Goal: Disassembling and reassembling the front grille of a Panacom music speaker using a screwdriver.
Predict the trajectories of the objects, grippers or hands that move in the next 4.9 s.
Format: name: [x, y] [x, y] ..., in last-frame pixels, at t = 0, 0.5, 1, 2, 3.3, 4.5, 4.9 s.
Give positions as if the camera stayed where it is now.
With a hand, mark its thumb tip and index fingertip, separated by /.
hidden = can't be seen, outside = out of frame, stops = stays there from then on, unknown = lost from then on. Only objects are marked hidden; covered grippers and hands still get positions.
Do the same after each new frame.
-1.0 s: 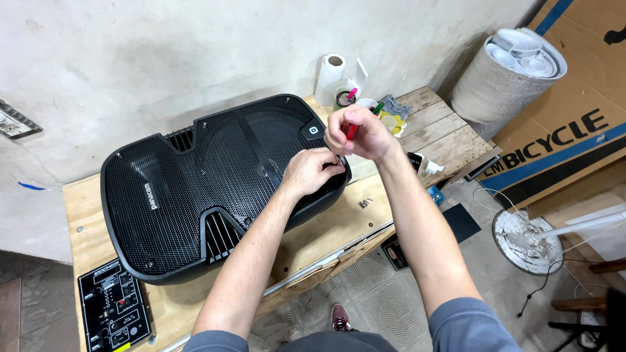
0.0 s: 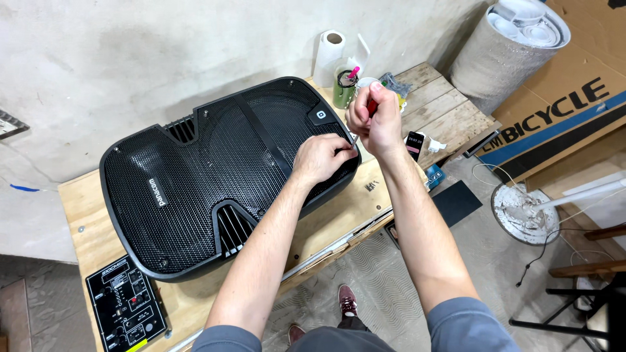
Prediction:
red-handled screwdriver: [367, 119] [368, 119] [372, 118] [326, 23] [293, 24] [294, 25] [286, 22]
left hand: [356, 151]/[352, 151] [358, 154]/[354, 152] [358, 154]/[355, 152] [312, 90]/[298, 62] [279, 83]/[291, 63] [287, 84]/[295, 80] [292, 73]/[294, 71]
right hand: [373, 82]/[364, 117] [374, 84]/[363, 119] [385, 81]/[373, 117] outside outside/[286, 4] outside/[289, 5] outside

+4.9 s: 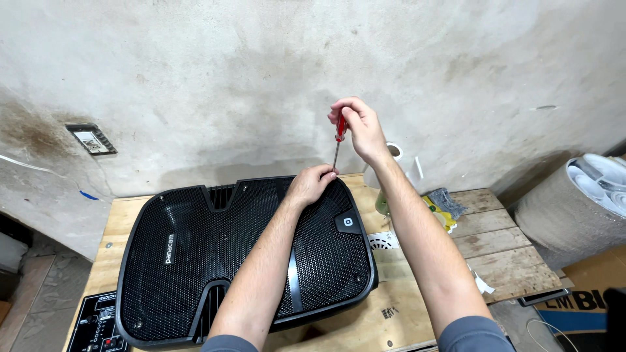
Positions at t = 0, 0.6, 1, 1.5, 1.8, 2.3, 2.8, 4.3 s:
red-handled screwdriver: [339, 136] [341, 141] [342, 141] [338, 144] [343, 140] [344, 145] stops
right hand: [348, 106]/[336, 105] [329, 119]/[354, 125] [329, 128]/[343, 130] [333, 130]/[335, 120] [341, 128]/[344, 123] [331, 133]/[350, 129] [343, 134]/[343, 128] [333, 133]/[353, 130]

